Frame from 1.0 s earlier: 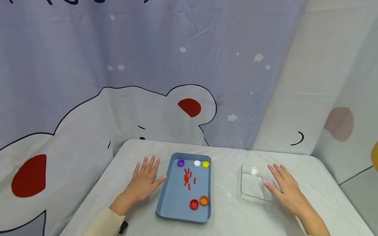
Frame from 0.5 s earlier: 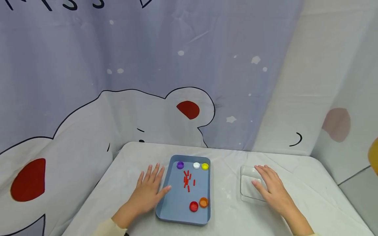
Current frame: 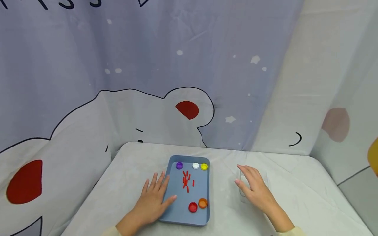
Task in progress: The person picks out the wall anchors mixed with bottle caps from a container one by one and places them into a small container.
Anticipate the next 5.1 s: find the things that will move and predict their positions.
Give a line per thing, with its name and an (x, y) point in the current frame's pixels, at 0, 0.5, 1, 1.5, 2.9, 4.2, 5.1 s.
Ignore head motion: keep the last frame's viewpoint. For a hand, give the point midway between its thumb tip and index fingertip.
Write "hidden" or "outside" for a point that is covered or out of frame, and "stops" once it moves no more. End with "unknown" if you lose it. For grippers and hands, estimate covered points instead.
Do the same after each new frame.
red wall anchor: (193, 183) (193, 183) (193, 183) (193, 183) (193, 183) (194, 183) (204, 178)
left hand: (171, 184) (173, 191) (175, 192) (177, 191) (178, 194) unknown
right hand: (234, 172) (215, 173) (201, 175) (195, 176) (191, 183) (191, 184) (201, 177)

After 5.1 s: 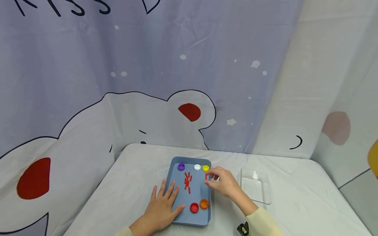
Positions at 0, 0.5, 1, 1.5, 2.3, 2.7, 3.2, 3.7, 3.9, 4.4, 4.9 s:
red wall anchor: (206, 178) (216, 177) (226, 178) (236, 177) (250, 176) (252, 174) (244, 184) stops
right hand: (203, 178) (212, 178) (222, 179) (232, 178) (246, 175) (248, 174) (249, 170) (243, 170) (238, 169) (228, 168) (219, 168)

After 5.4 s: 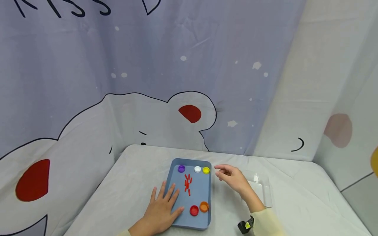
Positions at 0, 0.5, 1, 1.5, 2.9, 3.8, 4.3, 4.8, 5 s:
red wall anchor: (191, 180) (191, 180) (191, 180) (191, 180) (191, 180) (191, 179) (192, 178) (194, 174) (196, 174)
right hand: (213, 169) (205, 169) (200, 170) (194, 173) (188, 179) (189, 180) (191, 178) (192, 175) (194, 174)

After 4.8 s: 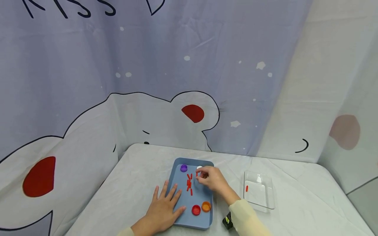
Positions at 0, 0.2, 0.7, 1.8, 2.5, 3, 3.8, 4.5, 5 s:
red wall anchor: (197, 174) (199, 174) (202, 173) (223, 174) (239, 176) (251, 177) (259, 179) (248, 192) (248, 192)
right hand: (194, 175) (196, 174) (199, 174) (220, 175) (235, 176) (248, 176) (255, 178) (254, 176) (243, 175)

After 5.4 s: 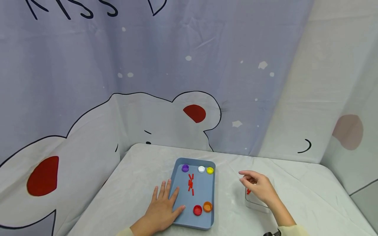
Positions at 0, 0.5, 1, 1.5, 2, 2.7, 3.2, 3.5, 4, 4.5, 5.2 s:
right hand: (236, 175) (227, 175) (221, 176) (215, 177) (208, 179) (201, 182) (195, 185) (193, 188) (191, 191) stops

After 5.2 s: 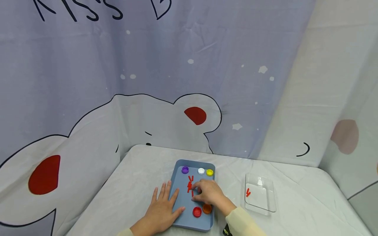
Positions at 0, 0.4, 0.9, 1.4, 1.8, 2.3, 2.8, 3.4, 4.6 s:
red wall anchor: (193, 193) (193, 193) (192, 194) (193, 193) (194, 191) (196, 187) (201, 185) (205, 182) (222, 179)
right hand: (191, 193) (190, 193) (190, 193) (191, 193) (192, 191) (194, 188) (199, 186) (202, 183) (218, 179)

